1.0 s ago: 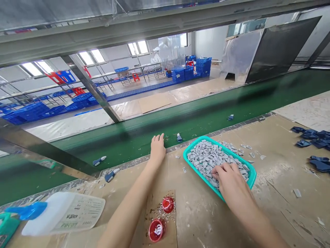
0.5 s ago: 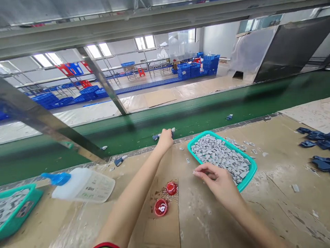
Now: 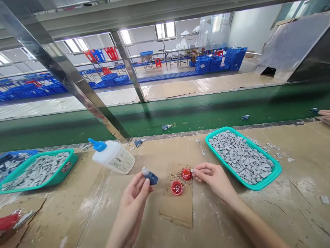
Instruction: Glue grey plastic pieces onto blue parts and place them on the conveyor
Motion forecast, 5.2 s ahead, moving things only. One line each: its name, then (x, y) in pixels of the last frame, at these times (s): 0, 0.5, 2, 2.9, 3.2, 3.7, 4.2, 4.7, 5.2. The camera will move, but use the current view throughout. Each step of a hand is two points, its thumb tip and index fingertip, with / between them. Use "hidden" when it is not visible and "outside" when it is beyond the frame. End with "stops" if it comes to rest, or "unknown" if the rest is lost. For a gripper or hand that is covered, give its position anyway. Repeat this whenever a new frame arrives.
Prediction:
blue part with grey tip: (150, 177) (161, 187) (186, 177) (163, 128) stops
blue part with grey tip: (245, 117) (245, 117) (245, 117) (245, 117) (202, 117) (152, 158) (146, 204) (172, 203) (180, 207)
small grey plastic piece: (192, 170) (188, 172) (194, 183) hidden hidden hidden hidden hidden hidden
small grey plastic piece: hidden hidden hidden (227, 155) (223, 150) (197, 167) (188, 174) (190, 190) (190, 200)
left hand: (148, 180)/(146, 170) (162, 190)/(159, 183) (197, 188)/(191, 166) (195, 120)/(193, 116) (202, 119)/(200, 115) (145, 161)/(142, 153) (154, 205)/(147, 199) (183, 201)/(177, 192) (186, 204)/(186, 199)
right hand: (193, 170)/(195, 172) (189, 171)/(191, 175) (197, 183)/(199, 190) (229, 155)/(228, 156) (226, 152)/(222, 152) (200, 168)/(200, 170) (190, 173)/(192, 175) (192, 190)/(195, 193) (189, 200)/(192, 197)

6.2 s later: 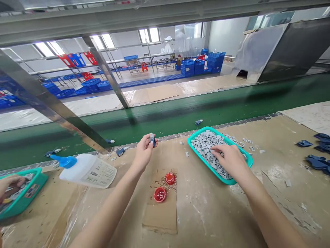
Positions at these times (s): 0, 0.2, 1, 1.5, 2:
blue part with grey tip: (153, 140) (155, 131) (131, 138) stops
blue part with grey tip: (199, 123) (199, 123) (183, 125) (156, 138) (133, 210)
small grey plastic piece: hidden hidden (174, 174) (169, 180) (173, 183)
left hand: (153, 142)/(155, 136) (157, 132)/(158, 128) (184, 126)/(182, 123) (163, 142)/(166, 136) (151, 209)/(144, 202)
right hand: (214, 152)/(212, 150) (205, 152)/(210, 154) (174, 174)/(177, 175) (169, 179)/(172, 180) (176, 184)/(179, 187)

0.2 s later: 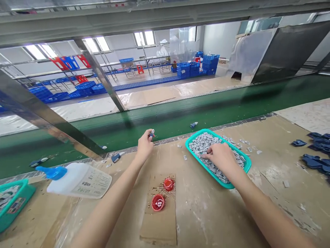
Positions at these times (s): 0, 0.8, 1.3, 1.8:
blue part with grey tip: (152, 136) (126, 145) stops
blue part with grey tip: (194, 125) (181, 128) (152, 144) (127, 227)
small grey plastic piece: hidden (173, 180) (168, 187) (172, 191)
left hand: (154, 136)/(156, 132) (181, 129)/(179, 125) (161, 147)/(164, 141) (149, 221)/(142, 212)
right hand: (204, 155)/(209, 157) (172, 181)/(176, 181) (168, 185)/(171, 186) (175, 192)/(178, 194)

